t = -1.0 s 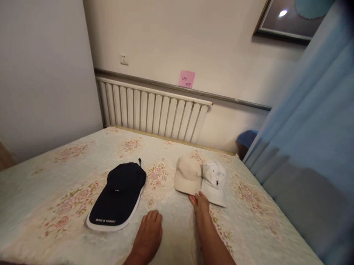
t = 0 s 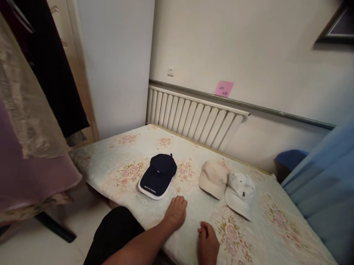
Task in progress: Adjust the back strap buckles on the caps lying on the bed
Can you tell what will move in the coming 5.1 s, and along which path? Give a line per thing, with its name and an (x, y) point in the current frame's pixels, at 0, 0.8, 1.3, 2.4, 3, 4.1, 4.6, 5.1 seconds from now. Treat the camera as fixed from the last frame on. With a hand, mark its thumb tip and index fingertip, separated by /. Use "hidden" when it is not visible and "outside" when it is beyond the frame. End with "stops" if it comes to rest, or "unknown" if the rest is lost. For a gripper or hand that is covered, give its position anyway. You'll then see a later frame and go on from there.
navy blue baseball cap: (159, 174) (159, 174) (159, 174) (163, 161) (182, 194) (194, 217) (196, 232) (198, 235)
left hand: (183, 209)/(186, 207) (158, 202)/(159, 205) (151, 197)/(151, 197) (156, 171)/(156, 168) (175, 210)/(174, 206) (181, 218)/(188, 217) (192, 224)/(198, 222) (201, 228)/(201, 222)
right hand: (203, 227)/(201, 223) (200, 236)/(197, 231) stops

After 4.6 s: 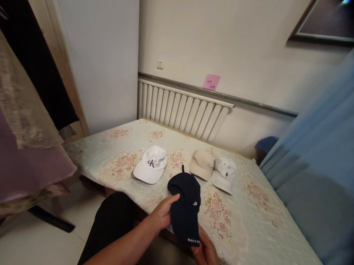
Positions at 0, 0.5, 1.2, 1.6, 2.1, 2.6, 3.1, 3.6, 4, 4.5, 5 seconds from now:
navy blue baseball cap: (186, 205) (187, 207) (189, 212) (188, 203) (187, 192) (190, 187) (194, 183) (194, 181) (195, 183) (188, 183) (191, 188)
left hand: (181, 196)/(187, 195) (187, 197)/(188, 193) (194, 204)/(195, 199) (190, 196)/(191, 188) (189, 184)/(188, 184) (197, 191)/(198, 183) (197, 182)/(200, 174) (195, 177)/(199, 177) (199, 182)/(201, 182) (198, 185)/(199, 195) (173, 200)/(173, 200)
right hand: (200, 227)/(193, 218) (195, 226)/(192, 222) (198, 221)/(202, 204) (184, 230)/(192, 210) (193, 237)/(194, 213) (196, 215)/(202, 202) (201, 207)/(203, 196) (199, 209)/(197, 202) (199, 207)/(191, 196) (202, 196)/(193, 197) (213, 190)/(209, 184)

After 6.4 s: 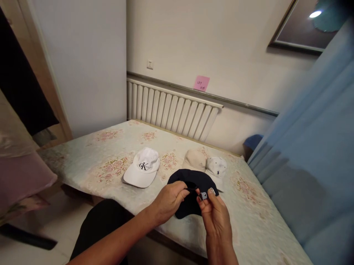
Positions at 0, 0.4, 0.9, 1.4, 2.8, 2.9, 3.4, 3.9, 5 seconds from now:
left hand: (187, 190)/(187, 198) (191, 192)/(195, 195) (197, 199)/(201, 198) (199, 200)/(199, 197) (194, 194)/(199, 193) (191, 187)/(195, 188) (180, 167)/(183, 169) (200, 200)/(199, 207) (204, 198)/(203, 206)
right hand: (207, 188)/(208, 187) (210, 189)/(211, 191) (208, 191)/(209, 196) (203, 192)/(201, 194) (207, 195)/(207, 194) (209, 194)/(208, 194) (210, 193)/(210, 194) (210, 193)/(210, 193) (213, 191)/(213, 190)

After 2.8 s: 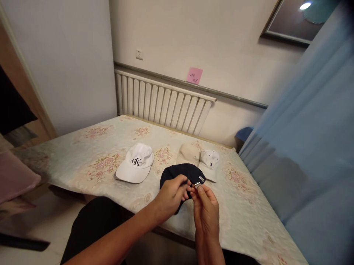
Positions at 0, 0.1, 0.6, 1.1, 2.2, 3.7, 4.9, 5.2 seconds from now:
left hand: (186, 186)/(191, 185) (183, 179)/(187, 181) (171, 160)/(175, 162) (192, 191)/(191, 199) (196, 190)/(195, 197) (196, 185)/(195, 189) stops
right hand: (199, 186)/(199, 186) (200, 186)/(200, 186) (202, 185)/(202, 185) (202, 184)/(202, 184) (205, 182)/(205, 181) (202, 183)/(201, 186) stops

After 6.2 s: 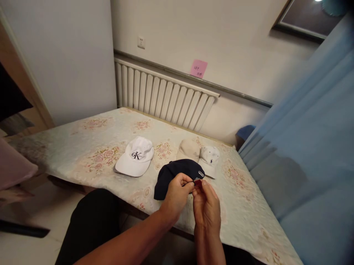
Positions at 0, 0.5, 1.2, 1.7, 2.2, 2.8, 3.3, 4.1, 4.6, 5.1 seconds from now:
navy blue baseball cap: (177, 174) (177, 175) (177, 175) (177, 175) (180, 175) (181, 176) (183, 176) (186, 180) stops
left hand: (194, 184)/(193, 183) (194, 186)/(194, 185) (191, 186)/(193, 183) (192, 187)/(195, 185) (191, 189)/(193, 187) (191, 190)/(193, 188) (190, 192)/(193, 184) (167, 188)/(165, 167) (162, 191)/(165, 168) (160, 191)/(166, 168)
right hand: (203, 181)/(201, 182) (203, 182)/(201, 183) (201, 182)/(199, 184) (200, 183)/(198, 185) (207, 184)/(206, 184) (201, 185)/(201, 187) (204, 184)/(204, 185) (206, 186)/(209, 184) (205, 186)/(206, 188) (208, 187)/(208, 189)

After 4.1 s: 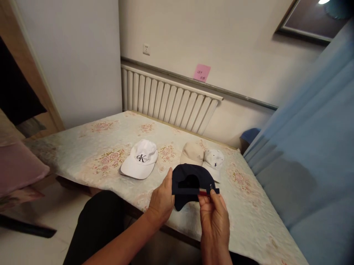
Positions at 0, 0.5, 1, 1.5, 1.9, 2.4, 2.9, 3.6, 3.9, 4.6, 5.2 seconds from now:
navy blue baseball cap: (191, 183) (191, 183) (191, 184) (192, 184) (190, 183) (185, 183) (184, 183) (196, 183) (210, 198) (196, 200) (194, 201)
left hand: (172, 191)/(170, 170) (168, 193)/(170, 170) (165, 194)/(171, 171) (170, 194)/(174, 172) (187, 204)/(189, 188) (195, 195)/(196, 186) (195, 193)/(195, 189) (197, 189)/(201, 184) (196, 192)/(199, 186) (190, 204)/(192, 197) (185, 200)/(186, 194)
right hand: (211, 189)/(214, 187) (211, 190)/(212, 191) (213, 191)/(213, 193) (215, 191)/(215, 195) (212, 191)/(214, 195) (207, 193)/(208, 195) (205, 195)/(207, 195) (209, 185)/(212, 175) (207, 185)/(210, 177) (197, 193)/(199, 186) (192, 196)/(195, 186)

